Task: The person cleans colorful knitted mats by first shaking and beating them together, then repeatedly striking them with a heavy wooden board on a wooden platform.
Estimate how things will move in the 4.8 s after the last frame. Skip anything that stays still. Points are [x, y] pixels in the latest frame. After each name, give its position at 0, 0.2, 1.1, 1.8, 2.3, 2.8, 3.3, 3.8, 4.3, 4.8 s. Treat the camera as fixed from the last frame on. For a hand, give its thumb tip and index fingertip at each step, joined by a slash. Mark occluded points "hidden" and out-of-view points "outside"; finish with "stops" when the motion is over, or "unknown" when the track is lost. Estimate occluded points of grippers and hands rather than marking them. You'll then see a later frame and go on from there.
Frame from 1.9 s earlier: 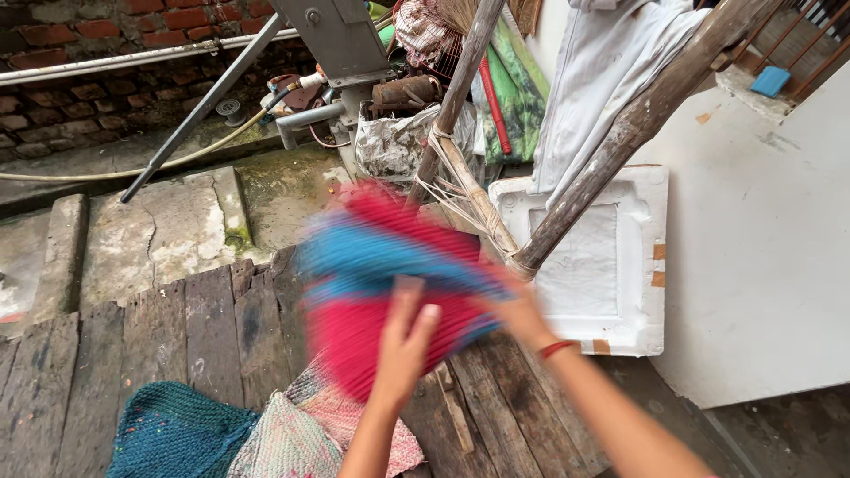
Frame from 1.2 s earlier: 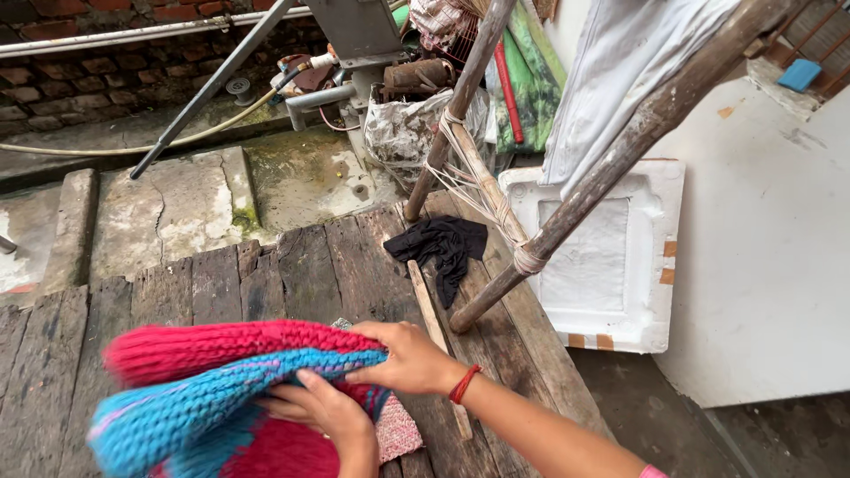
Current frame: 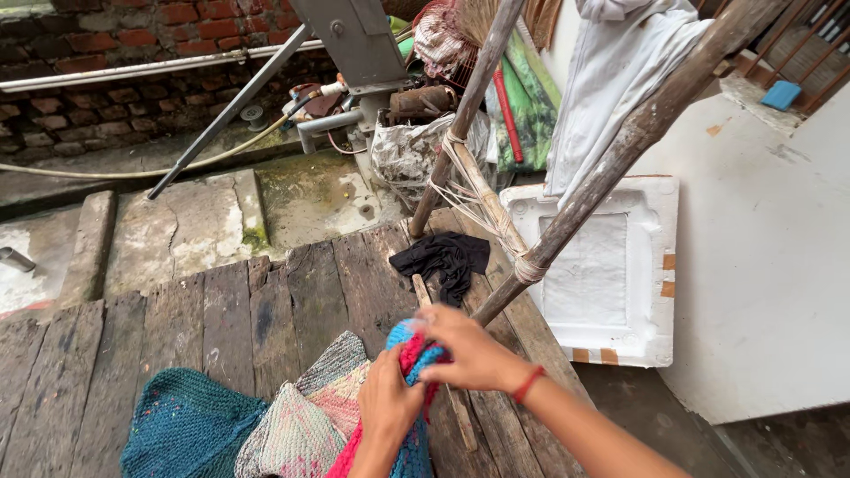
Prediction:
red and blue knitted mat: [405, 378] [409, 382] [212, 401] [453, 287] [368, 337] [471, 310] [416, 367] [426, 389] [414, 374] [418, 351]
left hand: [429, 377]/[406, 340] [444, 377]/[433, 342] [283, 362]/[246, 370] [423, 315]/[401, 301] [371, 318]/[345, 307] [435, 355]/[426, 339] [452, 398]/[406, 339] [431, 383]/[418, 340] [426, 370]/[403, 318] [434, 374]/[412, 343]
right hand: [426, 376]/[413, 327] [492, 314]/[466, 345] [322, 371]/[284, 324] [473, 313]/[479, 291] [441, 340]/[435, 316] [499, 313]/[506, 292] [438, 343]/[435, 322] [457, 397]/[441, 363] [433, 348]/[440, 315] [441, 328]/[454, 299]

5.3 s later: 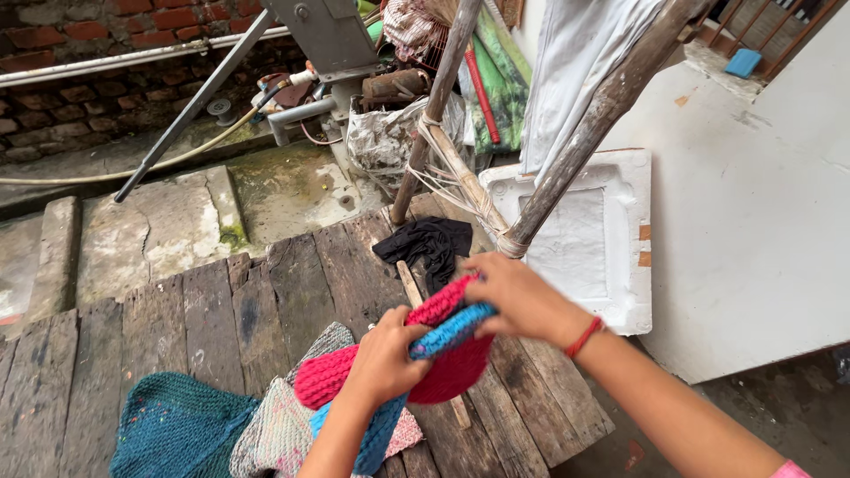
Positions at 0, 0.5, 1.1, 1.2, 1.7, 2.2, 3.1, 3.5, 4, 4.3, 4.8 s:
red and blue knitted mat: [412, 358] [365, 386] [507, 242] [482, 247] [405, 306] [411, 277] [417, 282] [349, 326] [359, 305] [359, 312] [363, 351]
left hand: [424, 360]/[427, 334] [390, 380]/[399, 359] [358, 332]/[353, 310] [386, 341]/[378, 315] [404, 341]/[388, 320] [384, 337]/[354, 325] [440, 331]/[424, 322] [359, 298]/[367, 294] [374, 324]/[366, 303] [374, 352]/[381, 324] [401, 385]/[400, 361]
right hand: [474, 334]/[481, 300] [403, 389]/[415, 346] [511, 263]/[528, 257] [478, 274]/[494, 260] [479, 299]/[471, 269] [457, 303]/[462, 273] [457, 277]/[467, 249] [405, 329]/[379, 307] [468, 304]/[443, 303] [430, 313]/[412, 312] [412, 301]/[404, 275]

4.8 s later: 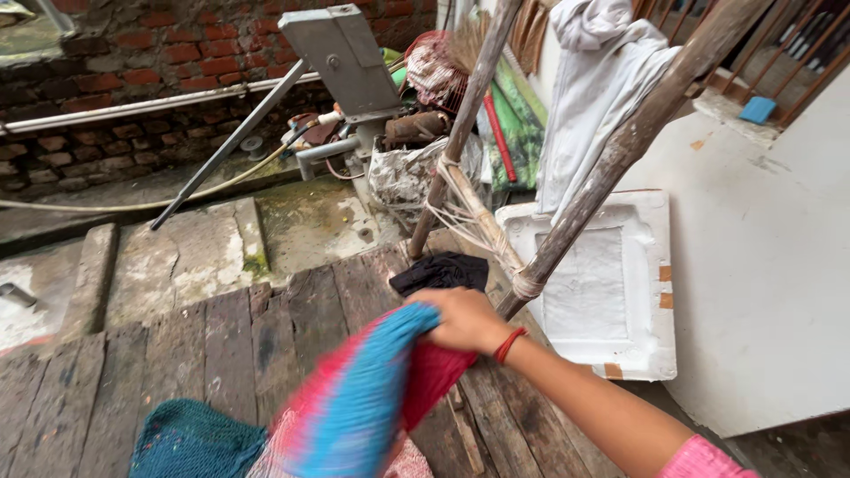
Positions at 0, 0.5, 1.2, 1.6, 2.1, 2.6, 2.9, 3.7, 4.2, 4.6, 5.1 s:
red and blue knitted mat: [372, 385] [470, 299] [525, 287] [393, 325] [516, 294] [352, 374] [520, 314] [382, 314] [421, 323] [369, 305] [400, 338]
left hand: [409, 424]/[409, 400] [395, 387]/[387, 371] [439, 387]/[436, 363] [382, 359]/[346, 343] [438, 380]/[430, 351] [389, 389]/[334, 393] [448, 403]/[437, 365] [384, 324]/[388, 320] [386, 324]/[401, 322] [396, 303]/[390, 296] [432, 335]/[406, 329]
right hand: [419, 336]/[412, 311] [469, 310]/[473, 292] [563, 317]/[574, 309] [444, 340]/[443, 308] [551, 310]/[564, 287] [464, 369]/[424, 346] [568, 334]/[564, 299] [422, 317]/[432, 291] [444, 332]/[464, 303] [426, 342]/[464, 273] [411, 389]/[422, 315]

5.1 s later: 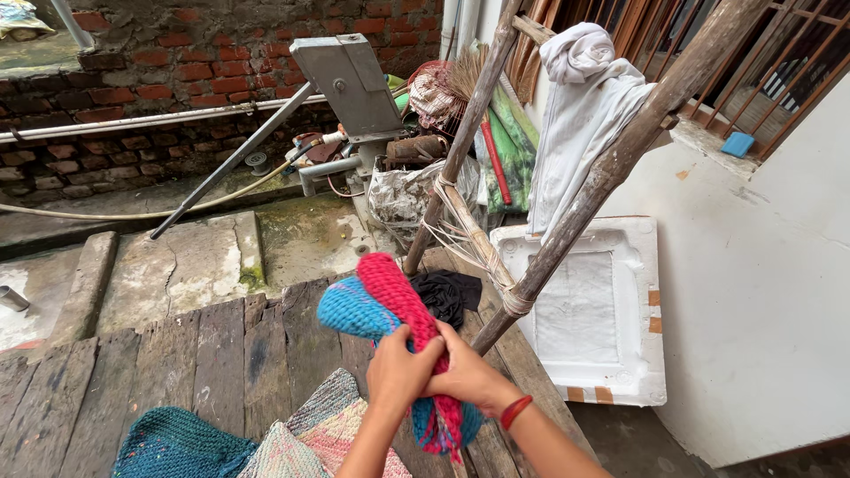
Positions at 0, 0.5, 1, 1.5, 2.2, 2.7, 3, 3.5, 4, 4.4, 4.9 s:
red and blue knitted mat: [405, 339] [435, 356] [451, 355] [464, 367] [463, 382] [453, 361] [463, 362] [470, 366] [459, 369] [454, 375] [441, 374]
left hand: [437, 337]/[412, 330] [446, 347]/[397, 309] [444, 329]/[436, 342] [457, 352]/[436, 352] [399, 343]/[382, 330] [450, 326]/[452, 330] [459, 345]/[425, 345] [468, 347]/[440, 349] [424, 345]/[418, 339] [384, 344]/[374, 328] [389, 311]/[374, 309]
right hand: [414, 387]/[427, 318] [459, 341]/[447, 335] [473, 335]/[461, 335] [480, 365]/[472, 347] [502, 343]/[506, 328] [467, 371]/[464, 342] [475, 378]/[472, 347] [487, 378]/[483, 346] [499, 373]/[497, 346] [490, 350]/[496, 331] [484, 354]/[488, 335]

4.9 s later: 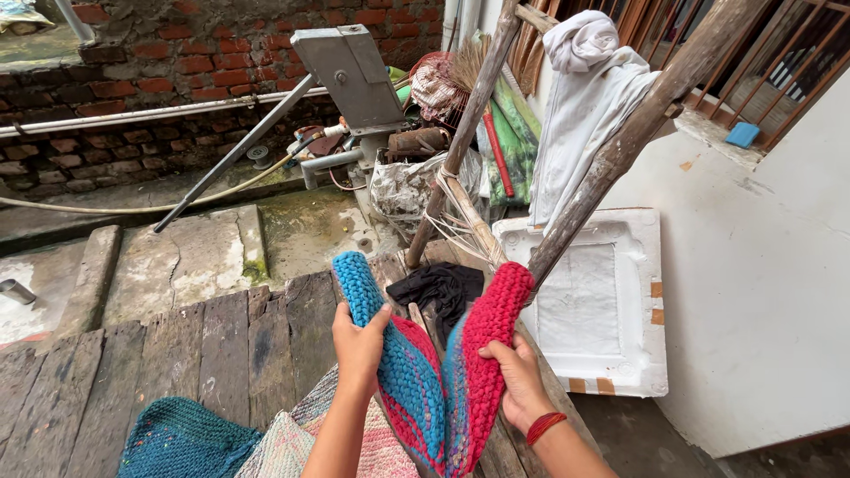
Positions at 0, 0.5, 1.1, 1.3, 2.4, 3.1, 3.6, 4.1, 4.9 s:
red and blue knitted mat: [441, 369] [448, 341] [474, 277] [480, 271] [437, 340] [443, 349] [441, 341] [447, 352] [456, 337]
left hand: [387, 308]/[373, 306] [353, 332]/[345, 334] [376, 380]/[396, 392] [394, 372]/[425, 401] [439, 358]/[415, 311] [447, 353]/[425, 307] [453, 346]/[430, 299] [452, 353]/[433, 309] [473, 356]/[450, 302]
right hand: [483, 349]/[487, 331] [490, 315]/[494, 290] [507, 287]/[510, 248] [505, 290]/[505, 248] [447, 329]/[448, 308] [445, 315]/[447, 307] [450, 311]/[450, 300] [450, 327]/[459, 312] [444, 330]/[462, 307]

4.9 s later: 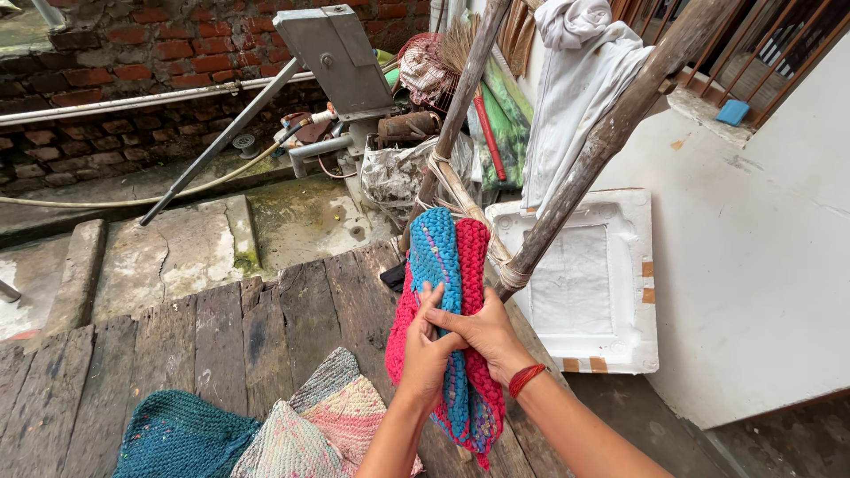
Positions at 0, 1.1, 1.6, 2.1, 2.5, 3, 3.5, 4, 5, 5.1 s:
red and blue knitted mat: [446, 319] [451, 258] [424, 286] [400, 293] [388, 297] [419, 303] [322, 387] [487, 278] [493, 274] [517, 272]
left hand: [463, 337]/[440, 284] [422, 322]/[437, 305] [426, 306]/[383, 281] [428, 306]/[375, 287] [435, 313]/[369, 292] [416, 332]/[394, 313] [327, 389]/[322, 389] [338, 326]/[350, 311] [411, 293]/[416, 276] [404, 295]/[415, 281]
right hand: [433, 312]/[451, 288] [501, 253]/[487, 232] [472, 270]/[459, 263] [438, 305]/[439, 289] [445, 298]/[430, 293] [431, 299]/[438, 279] [368, 408]/[345, 356] [530, 305]/[543, 294] [532, 300]/[547, 289] [535, 304]/[554, 286]

